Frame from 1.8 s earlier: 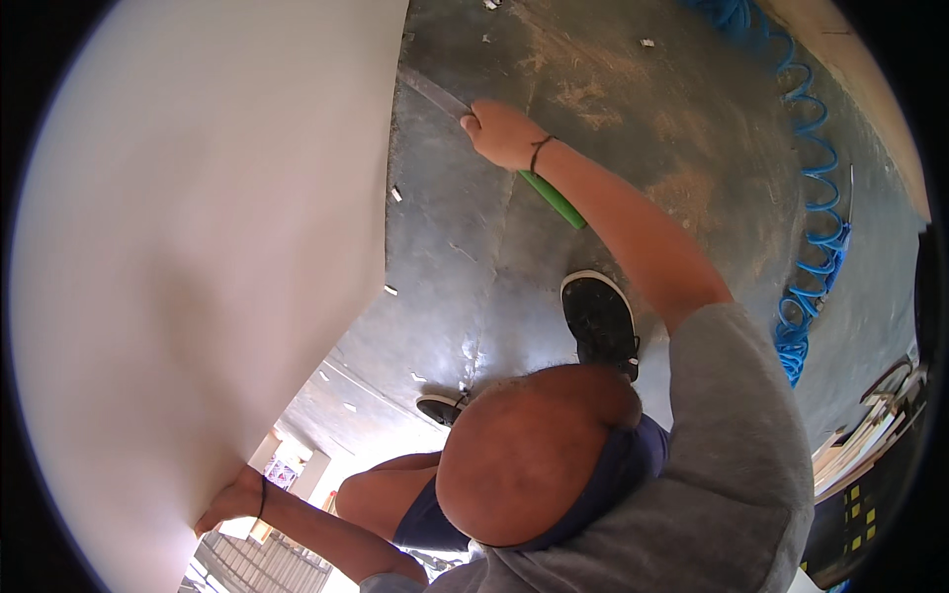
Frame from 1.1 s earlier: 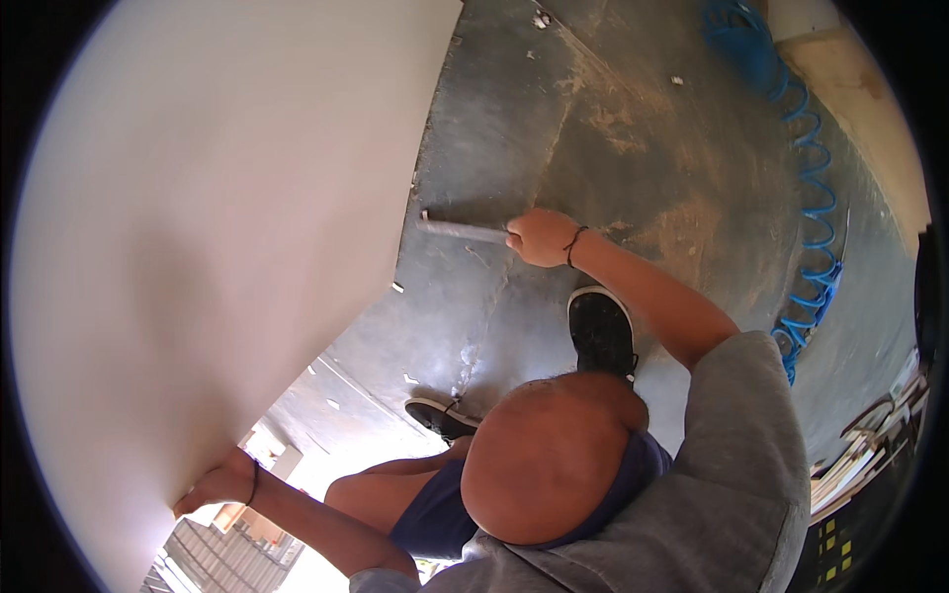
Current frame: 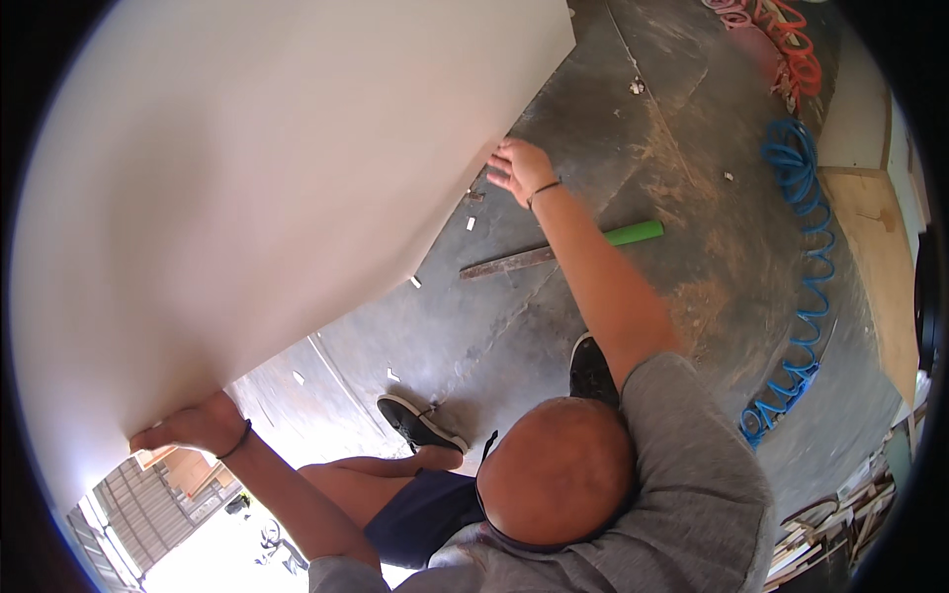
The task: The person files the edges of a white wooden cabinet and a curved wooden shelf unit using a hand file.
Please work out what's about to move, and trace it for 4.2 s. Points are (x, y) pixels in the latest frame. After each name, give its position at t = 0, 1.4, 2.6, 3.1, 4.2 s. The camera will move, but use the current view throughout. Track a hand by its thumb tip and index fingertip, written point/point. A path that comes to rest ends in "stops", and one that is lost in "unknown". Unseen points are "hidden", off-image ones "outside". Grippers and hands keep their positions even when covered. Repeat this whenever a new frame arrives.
hand file with green handle: (558, 252) (558, 252) (558, 252) (558, 252) (487, 306)
left hand: (131, 450)/(124, 361) (137, 444)/(130, 369) (231, 354)/(244, 301) (242, 344)/(264, 295) (234, 349)/(236, 276)
right hand: (503, 147)/(493, 139) (469, 206)/(465, 203) (438, 252)/(432, 246) (597, 254)/(599, 229) (482, 294)/(485, 294)

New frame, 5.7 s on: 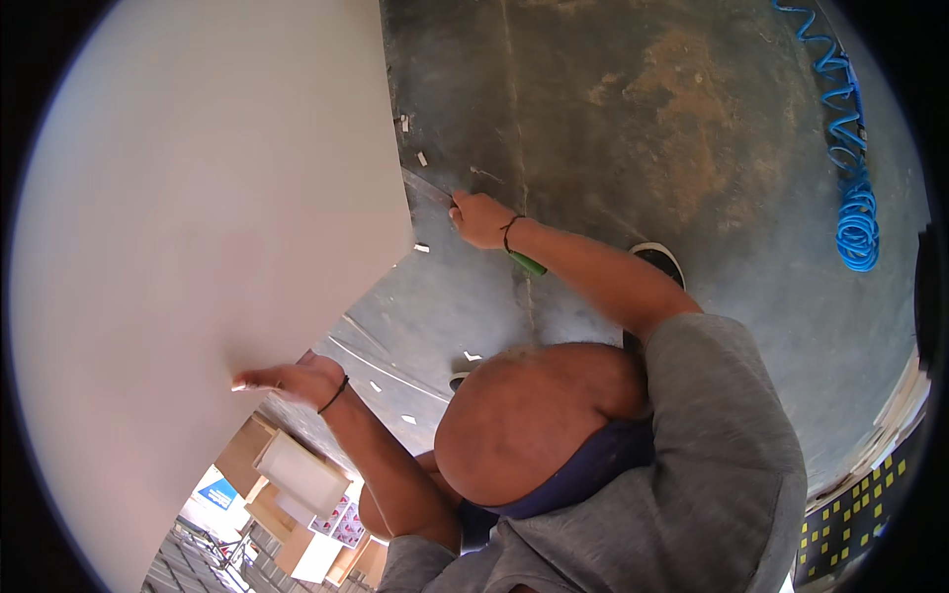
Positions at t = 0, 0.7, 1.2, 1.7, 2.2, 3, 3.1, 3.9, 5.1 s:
hand file with green handle: (472, 219) (482, 227) (473, 222) (470, 228) (499, 228) (472, 242) (472, 242) (486, 233) (472, 242)
right hand: (456, 209)/(463, 207) (462, 213)/(467, 211) (458, 215)/(464, 213) (450, 218)/(455, 216) (491, 227)/(497, 235) (447, 227)/(453, 229) (445, 225)/(451, 227) (461, 222)/(466, 224) (445, 225)/(453, 223)

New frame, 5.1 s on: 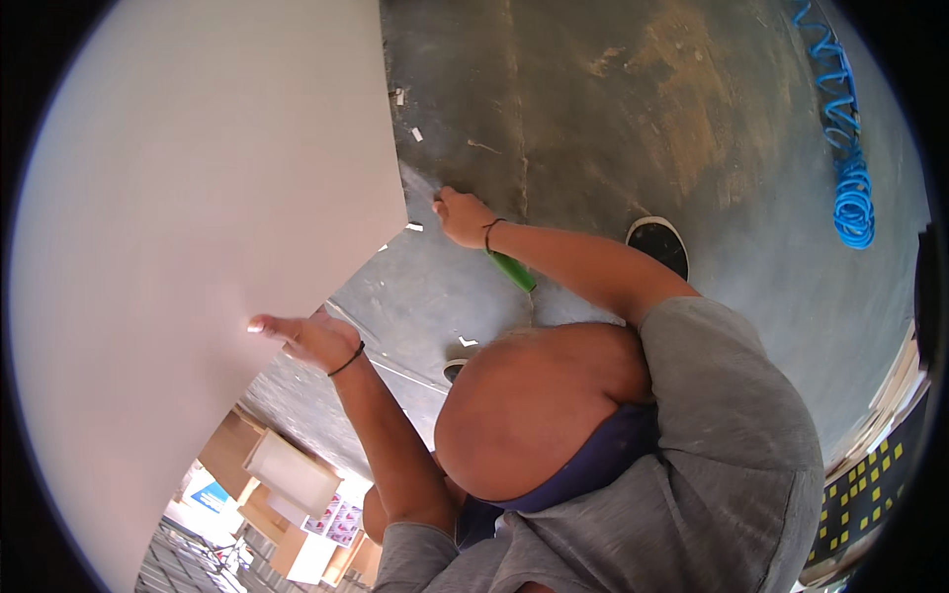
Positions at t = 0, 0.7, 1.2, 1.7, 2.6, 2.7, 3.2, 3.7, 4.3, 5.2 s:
hand file with green handle: (463, 222) (568, 161) (484, 222) (469, 247) (454, 254) (454, 252) (473, 251) (472, 275) (483, 272) (498, 240)
left hand: (251, 329)/(253, 287) (400, 241)/(398, 235) (428, 205)/(409, 194) (439, 206)/(384, 214) (427, 206)/(383, 216) (427, 206)/(383, 217) (432, 206)/(381, 211) (434, 207)/(386, 217) (439, 206)/(381, 218) (386, 218)/(384, 210)
right hand: (436, 203)/(443, 203) (547, 166)/(554, 163) (464, 208)/(471, 222) (449, 231)/(458, 234) (433, 235)/(441, 234) (433, 234)/(440, 233) (459, 237)/(470, 245) (452, 253)/(461, 255) (459, 255)/(470, 261) (487, 231)/(498, 241)

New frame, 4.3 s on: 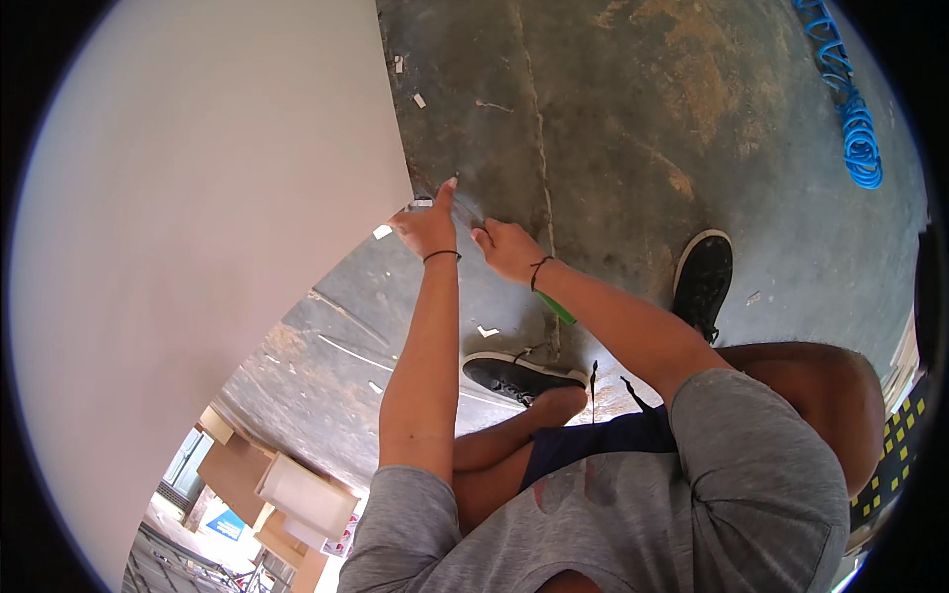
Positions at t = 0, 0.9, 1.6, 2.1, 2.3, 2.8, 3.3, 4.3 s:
hand file with green handle: (503, 251) (517, 213) (521, 215) (501, 173) (486, 189) (471, 202) (476, 204) (507, 272)
left hand: (450, 179)/(386, 200) (391, 203)/(388, 195) (364, 162)/(358, 154) (274, 238)/(291, 202) (180, 442)/(148, 327) (154, 421)/(128, 327) (153, 424)/(127, 330) (199, 347)/(151, 353)
right hand: (476, 233)/(487, 240) (505, 203)/(516, 215) (502, 209)/(516, 224) (478, 164)/(492, 179) (459, 185)/(475, 192) (449, 198)/(462, 208) (458, 199)/(468, 205) (476, 272)/(493, 266)

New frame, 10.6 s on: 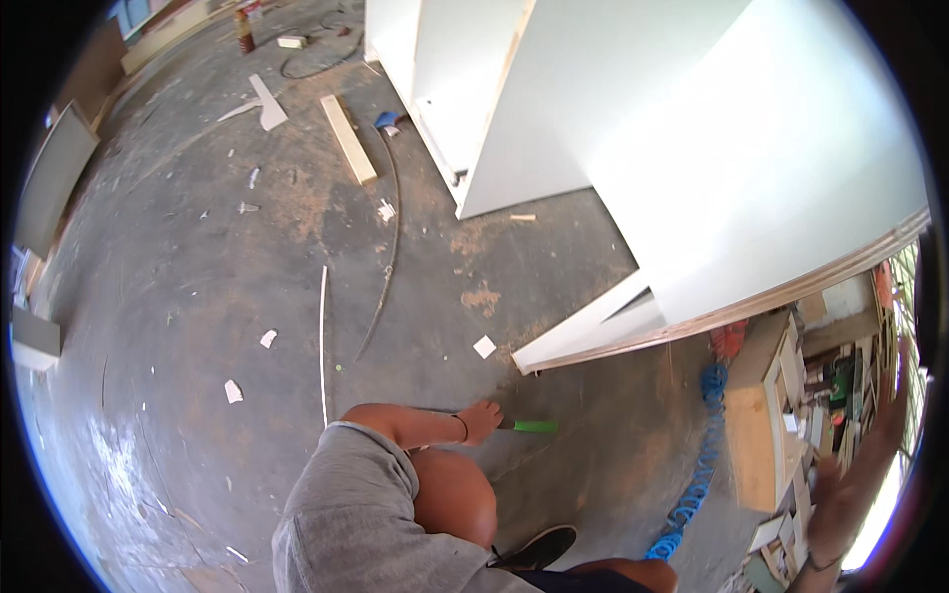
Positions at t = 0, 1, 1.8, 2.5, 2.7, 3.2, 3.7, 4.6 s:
hand file with green handle: (483, 423) (627, 513) hidden (554, 555) (621, 540) outside (321, 86) outside
left hand: (488, 431)/(494, 420) (635, 534)/(623, 508) unknown
right hand: (816, 464)/(885, 379) (636, 585)/(641, 566) unknown

